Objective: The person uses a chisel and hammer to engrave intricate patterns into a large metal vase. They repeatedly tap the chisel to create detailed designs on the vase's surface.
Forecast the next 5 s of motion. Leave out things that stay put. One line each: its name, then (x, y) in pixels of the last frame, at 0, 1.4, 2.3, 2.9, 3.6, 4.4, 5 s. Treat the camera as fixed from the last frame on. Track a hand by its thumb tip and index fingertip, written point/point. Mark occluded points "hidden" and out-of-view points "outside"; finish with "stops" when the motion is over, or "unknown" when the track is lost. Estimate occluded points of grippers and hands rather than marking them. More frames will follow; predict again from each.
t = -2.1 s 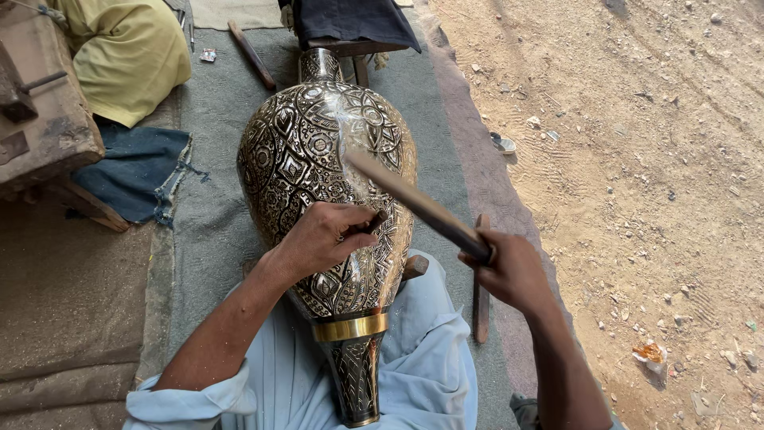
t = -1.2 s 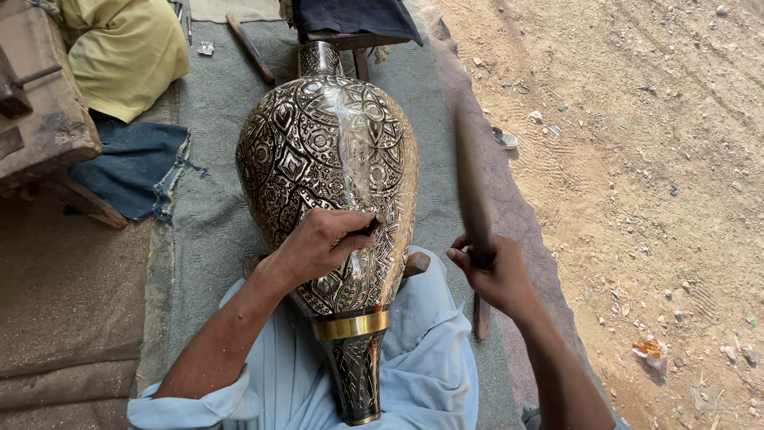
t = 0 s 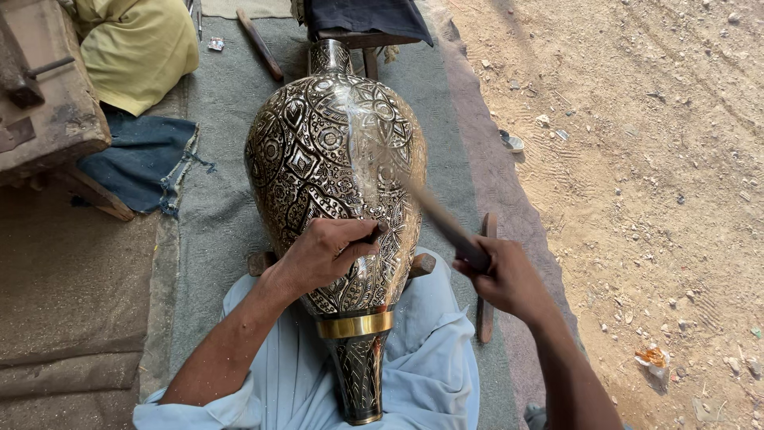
flat wooden mallet stick: (442, 219) (450, 210) (469, 227) (531, 233) (527, 244) (422, 238) (441, 244)
small metal chisel: (374, 234) (366, 237) (370, 243) (366, 245) (363, 251) (367, 254) (330, 230)
left hand: (379, 246)/(379, 234) (375, 251)/(375, 234) (374, 257)/(375, 240) (370, 262)/(373, 241) (366, 262)/(369, 243) (369, 269)/(371, 252) (346, 235)/(340, 230)
right hand: (452, 265)/(467, 265) (455, 264)/(466, 264) (464, 287)/(468, 279) (481, 287)/(489, 278) (495, 292)/(497, 286) (458, 283)/(456, 269) (472, 291)/(475, 279)

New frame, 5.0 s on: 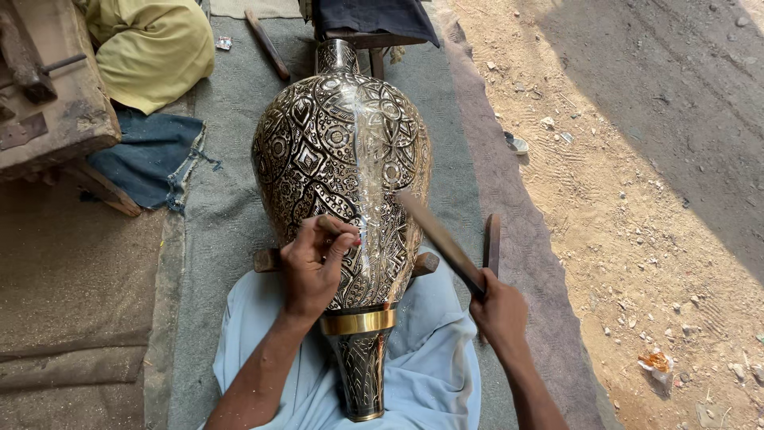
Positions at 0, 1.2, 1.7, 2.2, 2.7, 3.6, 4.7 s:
flat wooden mallet stick: (444, 245) (437, 210) (445, 217) (441, 218) (480, 193) (449, 200) (406, 211)
small metal chisel: (334, 228) (379, 222) (388, 218) (391, 221) (394, 224) (340, 213) hidden
left hand: (349, 234)/(344, 229) (392, 229)/(385, 221) (395, 231)/(390, 215) (398, 234)/(396, 221) (398, 237)/(400, 218) (357, 213)/(346, 198) (358, 219)/(349, 211)
right hand: (475, 292)/(478, 281) (507, 264)/(495, 242) (509, 259)/(502, 249) (507, 263)/(498, 246) (477, 251)/(482, 243) (477, 218)/(480, 212) (467, 217)/(458, 209)

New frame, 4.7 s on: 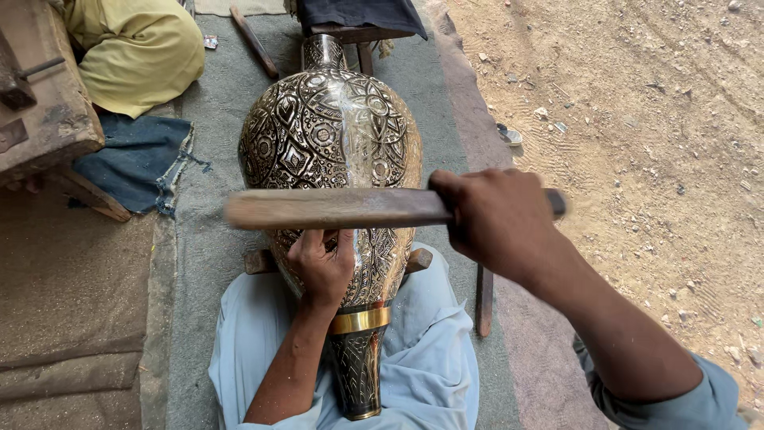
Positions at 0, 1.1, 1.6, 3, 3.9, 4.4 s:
flat wooden mallet stick: (394, 208) (450, 199) (461, 150) (487, 134) (433, 201) (463, 177)
small metal chisel: hidden (340, 224) (348, 212) (379, 199) (385, 207) (379, 209)
left hand: (347, 217)/(337, 210) (358, 215)/(354, 205) (363, 214)/(361, 207) (385, 215)/(383, 198) (388, 223)/(388, 206) (387, 228)/(386, 208)
right hand: (456, 212)/(447, 204) (483, 196)/(489, 207) (434, 198)/(439, 194) (475, 212)/(485, 211) (476, 237)/(481, 227) (468, 228)/(486, 230)

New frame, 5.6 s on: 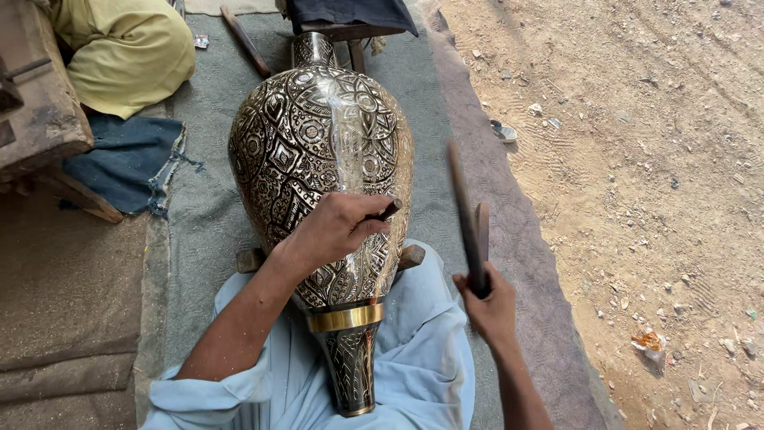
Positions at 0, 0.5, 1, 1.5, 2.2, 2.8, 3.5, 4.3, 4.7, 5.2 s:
flat wooden mallet stick: (466, 221) (463, 222) (587, 260) (484, 228) (467, 239) (447, 240) (513, 235) (504, 232) (498, 228) (424, 228)
small metal chisel: (387, 211) (363, 174) (395, 214) (398, 221) (399, 219) (396, 223) (391, 225) (389, 224) (384, 223) (376, 222)
left hand: (389, 228)/(389, 209) (372, 198)/(370, 183) (391, 232)/(402, 216) (391, 238)/(408, 222) (387, 238)/(406, 223) (384, 241)/(401, 226) (382, 244)/(402, 226) (376, 244)/(394, 227) (375, 242)/(393, 225) (376, 239)/(390, 222)
right hand: (455, 278)/(472, 283) (467, 276)/(482, 271) (490, 282)/(496, 289) (443, 283)/(448, 281) (452, 294)/(458, 290) (449, 294)/(457, 291) (448, 282)/(450, 280) (448, 282)/(452, 280) (442, 279)/(447, 278) (451, 282)/(460, 277)

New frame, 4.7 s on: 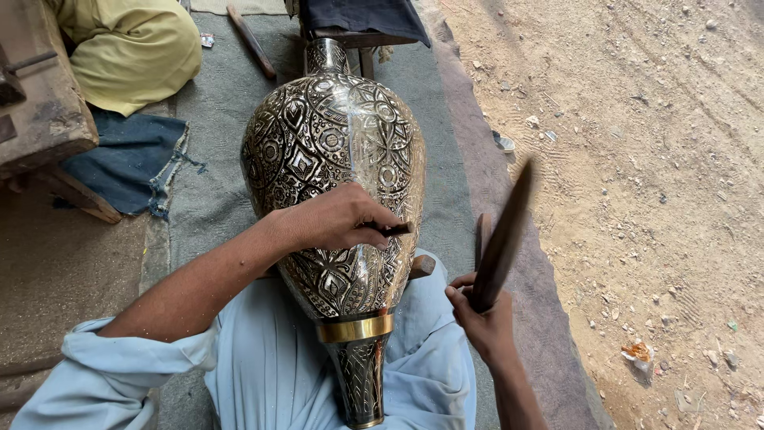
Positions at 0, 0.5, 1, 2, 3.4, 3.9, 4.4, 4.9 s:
flat wooden mallet stick: (505, 236) (430, 234) (495, 233) (507, 232) (457, 219) (424, 225) (459, 221) (421, 228)
small metal chisel: (395, 229) (387, 228) (388, 232) (375, 232) (366, 239) (363, 237) (359, 238) (356, 239)
left hand: (385, 247)/(404, 232) (386, 246)/(401, 228) (382, 249)/(398, 235) (376, 249)/(392, 231) (365, 252)/(377, 234) (361, 251)/(374, 236) (360, 254)/(370, 237) (357, 254)/(364, 239)
right hand: (448, 286)/(453, 284) (456, 288)/(465, 283) (454, 283)/(459, 277) (455, 279)/(459, 275) (456, 265)/(462, 257) (462, 270)/(464, 250) (457, 268)/(463, 258) (471, 272)/(472, 253)

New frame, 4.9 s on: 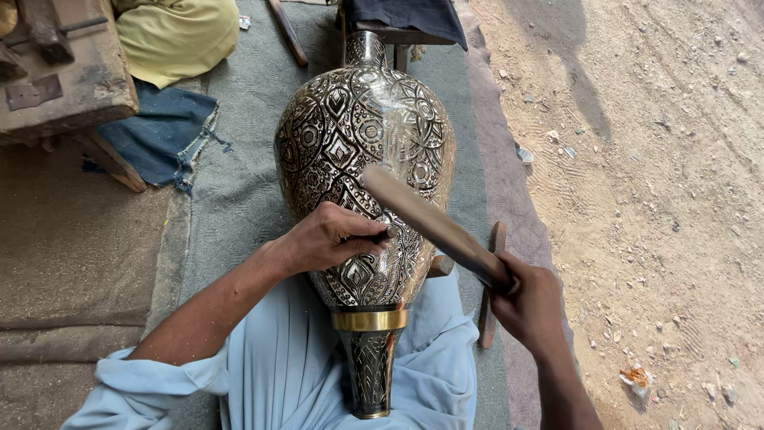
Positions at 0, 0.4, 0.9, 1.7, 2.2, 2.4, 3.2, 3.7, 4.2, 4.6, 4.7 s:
flat wooden mallet stick: (441, 231) (436, 228) (475, 263) (466, 179) (363, 220) (358, 201) (373, 179) (409, 202) (397, 160) (398, 153) (420, 190)
small metal chisel: (380, 235) (378, 239) (374, 251) (346, 201) (345, 220) (345, 227) (355, 208) (358, 209) (373, 190) (379, 190) (383, 197)
left hand: (379, 250)/(388, 236) (375, 253)/(385, 236) (372, 259)/(381, 246) (365, 206)/(354, 199) (360, 210)/(356, 204) (360, 207)/(360, 203) (373, 204)/(373, 193) (380, 203)/(379, 193) (387, 202)/(384, 192) (394, 204)/(390, 193) (394, 206)/(390, 197)
right hand: (487, 280)/(490, 260) (491, 281)/(491, 252) (487, 305)/(480, 276) (490, 306)/(529, 266) (465, 279)/(432, 233) (455, 269)/(437, 225) (465, 252)/(441, 202) (484, 250)/(449, 210) (484, 245)/(472, 194) (484, 241)/(478, 190) (485, 251)/(465, 207)

